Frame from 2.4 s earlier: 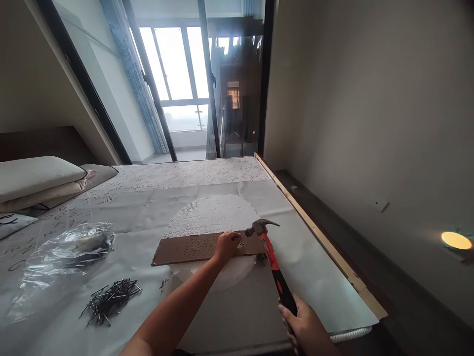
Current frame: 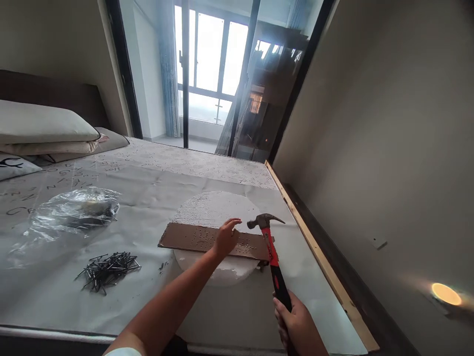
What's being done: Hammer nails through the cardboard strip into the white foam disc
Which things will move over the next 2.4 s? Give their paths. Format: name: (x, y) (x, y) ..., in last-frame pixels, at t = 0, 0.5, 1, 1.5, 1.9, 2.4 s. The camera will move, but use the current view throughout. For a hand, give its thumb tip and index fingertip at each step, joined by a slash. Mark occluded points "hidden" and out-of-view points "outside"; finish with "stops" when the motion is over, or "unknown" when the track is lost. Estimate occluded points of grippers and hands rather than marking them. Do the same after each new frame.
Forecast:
red and black claw hammer: hidden (266, 269) (225, 257) (198, 230) (199, 234) (199, 234)
left hand: (234, 230)/(241, 223) (236, 260)/(238, 258) (228, 247)/(227, 248) (207, 225)/(202, 225) (224, 244)/(224, 239) (238, 270)/(243, 276)

